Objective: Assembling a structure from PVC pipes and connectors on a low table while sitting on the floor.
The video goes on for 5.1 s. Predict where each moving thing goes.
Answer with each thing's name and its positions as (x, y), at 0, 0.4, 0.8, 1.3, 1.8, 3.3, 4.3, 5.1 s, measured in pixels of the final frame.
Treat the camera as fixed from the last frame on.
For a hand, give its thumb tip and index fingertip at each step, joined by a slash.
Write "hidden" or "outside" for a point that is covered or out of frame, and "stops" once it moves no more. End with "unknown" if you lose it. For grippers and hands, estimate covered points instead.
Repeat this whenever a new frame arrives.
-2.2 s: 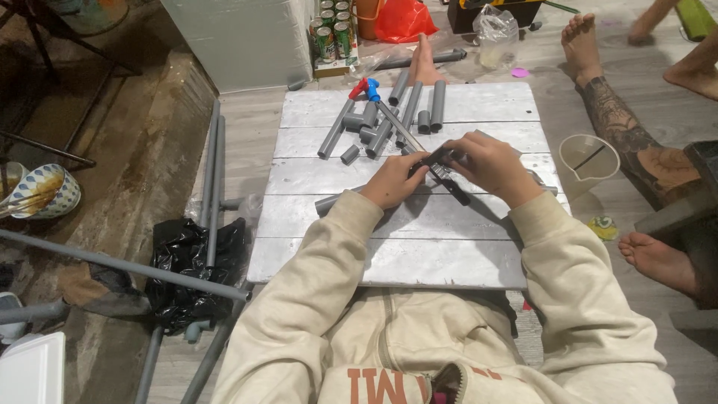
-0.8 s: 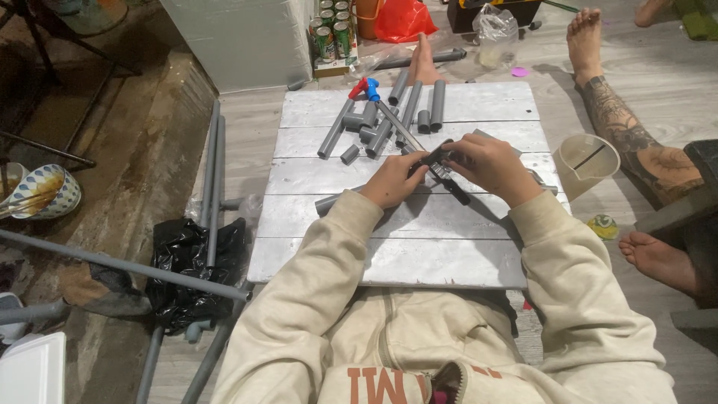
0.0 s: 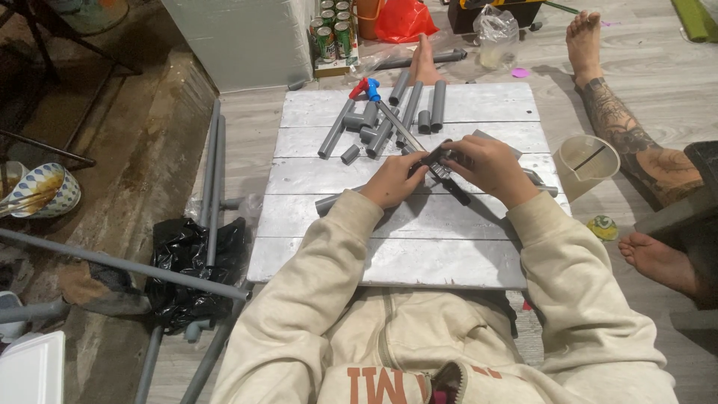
right hand: (448, 162)/(443, 148) (448, 163)/(443, 150) (446, 162)/(445, 146) (450, 162)/(451, 146) (452, 159)/(456, 145) stops

